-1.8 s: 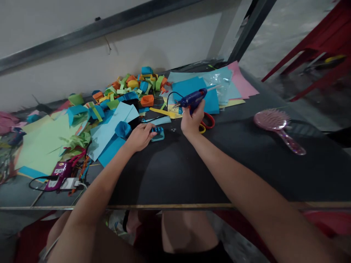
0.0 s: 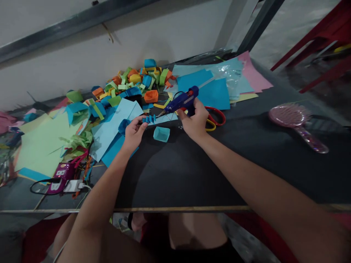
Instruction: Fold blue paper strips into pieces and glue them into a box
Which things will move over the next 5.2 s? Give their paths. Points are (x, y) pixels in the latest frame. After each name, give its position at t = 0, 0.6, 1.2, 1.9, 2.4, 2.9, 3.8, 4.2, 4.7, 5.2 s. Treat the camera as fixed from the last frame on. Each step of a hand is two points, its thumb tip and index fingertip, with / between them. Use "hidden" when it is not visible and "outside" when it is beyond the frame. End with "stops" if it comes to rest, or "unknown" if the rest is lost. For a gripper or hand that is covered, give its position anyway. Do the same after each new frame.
dark blue hot glue gun: (183, 101) (181, 102) (181, 101) (200, 89) (202, 87) (202, 87) (201, 89) (199, 91) stops
accordion-folded blue paper strip: (149, 119) (152, 120) (152, 120) (152, 126) (158, 130) (164, 134) (163, 134) stops
left hand: (147, 122)/(146, 119) (148, 122)/(150, 120) (148, 121)/(152, 121) (151, 128)/(152, 122) (157, 129)/(162, 127) (159, 133)/(162, 131) (157, 136)/(162, 133) (156, 135)/(160, 136) (159, 131)/(158, 132) (157, 133)/(152, 130)
right hand: (177, 109)/(183, 103) (177, 110)/(182, 103) (179, 109)/(183, 105) (194, 97)/(216, 78) (197, 98)/(219, 78) (196, 96)/(216, 77) (197, 100)/(211, 86) (196, 101)/(209, 88) stops

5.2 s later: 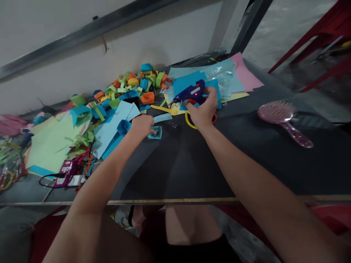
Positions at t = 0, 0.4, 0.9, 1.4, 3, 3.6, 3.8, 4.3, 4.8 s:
dark blue hot glue gun: (191, 93) (190, 93) (187, 92) (188, 93) (193, 91) (166, 109) stops
right hand: (188, 102)/(199, 91) (187, 103)/(199, 91) (185, 103)/(194, 90) (185, 102)/(192, 92) (190, 99)/(195, 92) (171, 115)/(169, 104) (172, 115)/(170, 102) (173, 116)/(169, 104) (175, 114)/(172, 102)

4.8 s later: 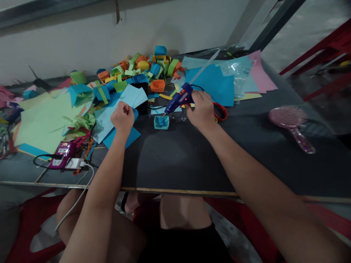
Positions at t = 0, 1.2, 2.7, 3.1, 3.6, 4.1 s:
dark blue hot glue gun: (180, 98) (205, 94) stops
accordion-folded blue paper strip: (161, 121) (161, 121) (155, 125) (155, 126) (159, 123) (159, 124)
light blue paper box: (161, 123) (161, 123) (155, 126) (155, 129) (158, 129) (158, 130)
darker blue paper box lid: (134, 114) (124, 114) (138, 109) (149, 114) (157, 111) (158, 111)
left hand: (126, 109)/(127, 112) (130, 120)/(126, 106) (131, 111)/(129, 106) (144, 111)/(145, 109) (156, 109)/(149, 118) (155, 107)/(145, 119)
right hand: (186, 105)/(185, 92) (173, 117)/(172, 116) (156, 122)/(155, 121) (154, 123)/(154, 123) (157, 119)/(157, 119) (161, 114)/(160, 118)

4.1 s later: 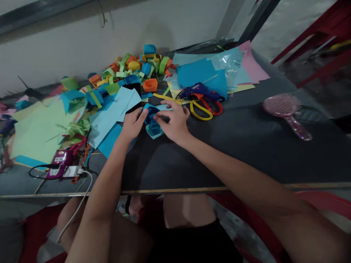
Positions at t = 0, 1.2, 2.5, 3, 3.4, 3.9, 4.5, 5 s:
accordion-folded blue paper strip: (154, 124) (156, 124) (156, 120) (157, 120) (158, 120) (162, 119) (160, 121) (163, 118)
light blue paper box: (154, 130) (156, 130) (156, 127) (158, 128) (159, 127) (163, 127) (162, 128) (164, 120)
darker blue paper box lid: (151, 113) (159, 109) (158, 109) (158, 110) (160, 109) (162, 109) (162, 110) (165, 107)
left hand: (148, 108)/(140, 120) (155, 113)/(151, 120) (153, 113)/(153, 107) (153, 113)/(152, 108) (154, 113)/(153, 109) (156, 114)/(154, 110) (156, 116)/(152, 114) (163, 127)/(161, 107)
right hand: (155, 115)/(154, 118) (159, 113)/(157, 119) (159, 113)/(158, 112) (157, 116)/(157, 106) (157, 115)/(162, 99) (157, 113)/(162, 96) (158, 115)/(159, 100) (166, 105)/(161, 105)

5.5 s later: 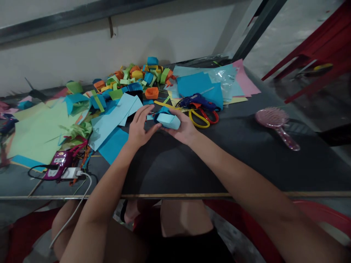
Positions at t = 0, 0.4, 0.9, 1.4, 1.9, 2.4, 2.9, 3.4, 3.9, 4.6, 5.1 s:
light blue paper box: (168, 121) (167, 125) (168, 124) (165, 125) (157, 120) (159, 119) (159, 122) (159, 125) (163, 122) (169, 125) (157, 119)
darker blue paper box lid: (166, 111) (170, 111) (165, 113) (167, 111) (163, 115) (166, 116) (167, 115) (163, 119) (167, 115) stops
left hand: (160, 126)/(157, 108) (164, 133)/(165, 127) (161, 127)/(161, 120) (164, 135)/(164, 120) (164, 129)/(154, 109) (166, 130)/(154, 112) (168, 131)/(152, 115) (169, 136)/(153, 116) (163, 135)/(154, 105) (167, 132)/(169, 117) (164, 128)/(151, 107)
right hand: (168, 109)/(162, 111) (173, 105)/(163, 101) (168, 109)/(163, 106) (171, 107)/(162, 101) (167, 110)/(154, 107) (168, 111)/(156, 112) (172, 107)/(159, 104) (165, 114)/(156, 110) (169, 109)/(160, 114) (170, 109)/(161, 115) (172, 108)/(161, 110)

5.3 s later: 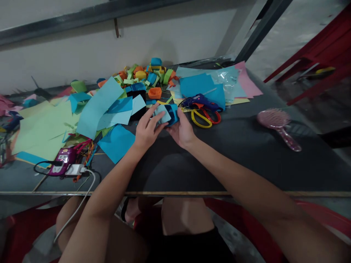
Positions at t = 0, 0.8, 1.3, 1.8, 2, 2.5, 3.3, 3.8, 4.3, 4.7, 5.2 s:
light blue paper box: (163, 114) (167, 119) hidden hidden hidden hidden hidden hidden hidden (160, 130) hidden
darker blue paper box lid: (173, 114) (173, 115) (171, 116) (162, 124) (160, 135) (161, 134) (163, 133) (164, 132) (160, 123) stops
left hand: (167, 127)/(163, 111) (169, 130)/(170, 117) (174, 139)/(170, 109) (157, 134)/(151, 105) (155, 127)/(157, 108) (166, 135)/(162, 108) (169, 139)/(170, 122) (168, 142)/(167, 115) (163, 134)/(157, 106) (162, 134)/(160, 111) (162, 132)/(162, 116)
right hand: (178, 107)/(165, 109) (179, 108)/(165, 108) (176, 109)/(161, 114) (159, 132)/(158, 114) (158, 143)/(152, 126) (160, 134)/(158, 112) (168, 118)/(164, 106) (172, 118)/(162, 108) (168, 126)/(162, 117) (164, 130)/(161, 120) (166, 129)/(161, 115)

